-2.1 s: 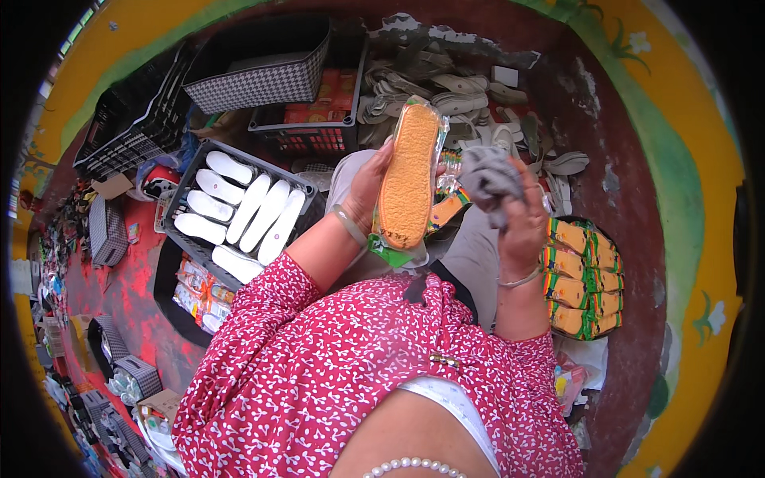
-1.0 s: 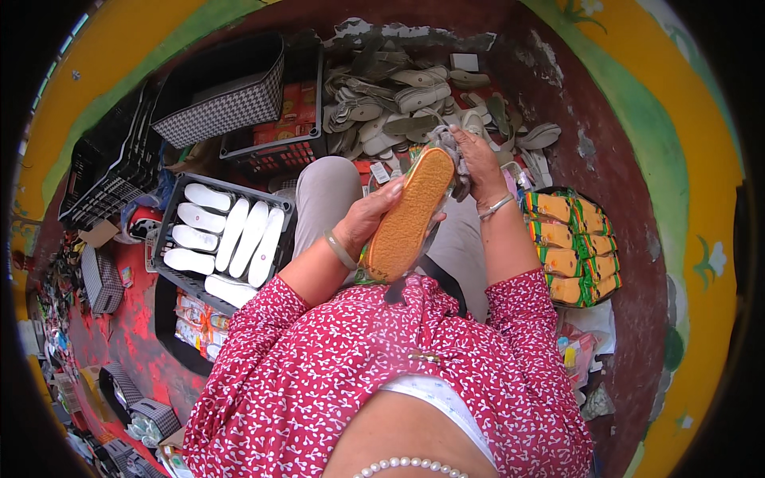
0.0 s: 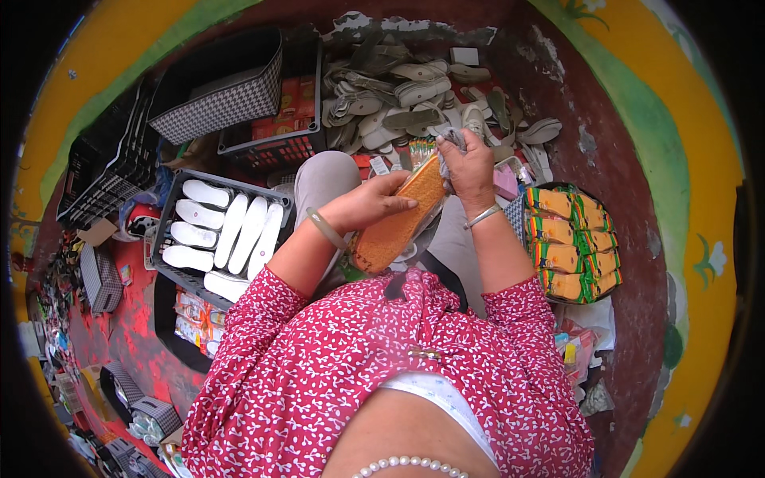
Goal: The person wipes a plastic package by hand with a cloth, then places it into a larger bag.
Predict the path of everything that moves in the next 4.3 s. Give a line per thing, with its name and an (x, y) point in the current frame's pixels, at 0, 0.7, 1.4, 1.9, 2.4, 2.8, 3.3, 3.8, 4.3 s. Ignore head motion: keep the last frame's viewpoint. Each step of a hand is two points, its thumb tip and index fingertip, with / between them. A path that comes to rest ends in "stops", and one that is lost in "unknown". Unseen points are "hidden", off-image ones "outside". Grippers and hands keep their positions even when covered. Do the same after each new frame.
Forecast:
orange insoles in clear plastic package: (400, 215) (366, 193) (407, 205) (382, 196) (395, 203) (400, 208) (396, 181) (402, 189) (388, 172)
gray cloth: (449, 146) (476, 165) (457, 167) (481, 158) (435, 180) (454, 170) (411, 188) (423, 193) (455, 155)
left hand: (416, 204)/(423, 187) (372, 176)/(383, 160) (417, 194)/(421, 176) (387, 179)/(394, 164) (407, 192)/(411, 176) (408, 195)/(411, 178) (404, 169)/(405, 154) (406, 176)/(409, 162) (384, 153)/(389, 142)
right hand: (438, 139)/(441, 141) (509, 141)/(486, 132) (463, 143)/(465, 141) (509, 138)/(490, 130) (446, 149)/(444, 141) (473, 143)/(463, 138) (423, 148)/(417, 144) (444, 151)/(441, 146) (487, 140)/(467, 131)

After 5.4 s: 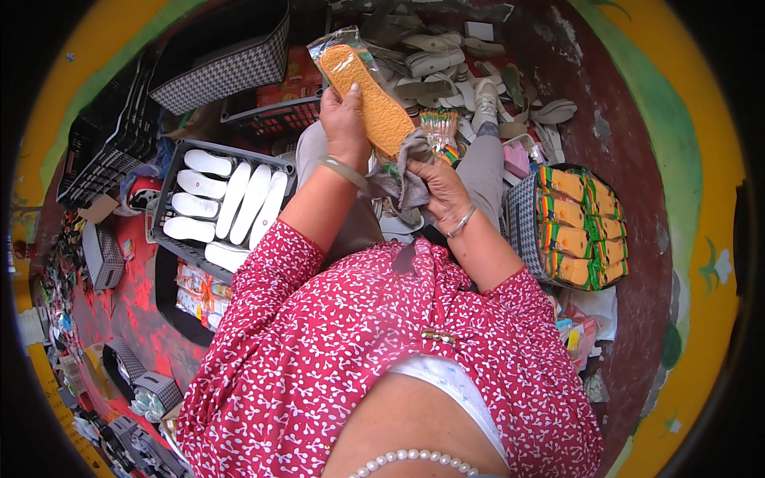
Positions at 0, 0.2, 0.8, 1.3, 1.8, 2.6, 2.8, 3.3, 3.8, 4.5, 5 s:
orange insoles in clear plastic package: (371, 105) (369, 108) (300, 93) (368, 92) (374, 97) (358, 103) (298, 96) (358, 94) (399, 110) (401, 141) (355, 188)
gray cloth: (404, 171) (410, 172) (443, 187) (400, 173) (407, 171) (403, 168) (412, 192) (410, 156) (438, 180) (477, 173) (530, 146)
left hand: (357, 84)/(357, 80) (355, 84)/(358, 79) (280, 73)/(282, 66) (354, 72)/(355, 63) (360, 80)/(359, 72) (336, 84)/(337, 76) (280, 81)/(282, 76) (340, 75)/(341, 66) (360, 93)/(349, 72) (410, 164)/(441, 147) (380, 186)/(384, 173)
right hand: (405, 158)/(399, 150) (404, 169)/(396, 160) (458, 167)/(445, 161) (404, 156)/(390, 139) (399, 161)/(388, 151) (397, 169)/(388, 154) (417, 180)/(406, 166) (405, 149)/(394, 132) (439, 152)/(430, 136) (469, 169)/(449, 144) (555, 157)/(532, 134)

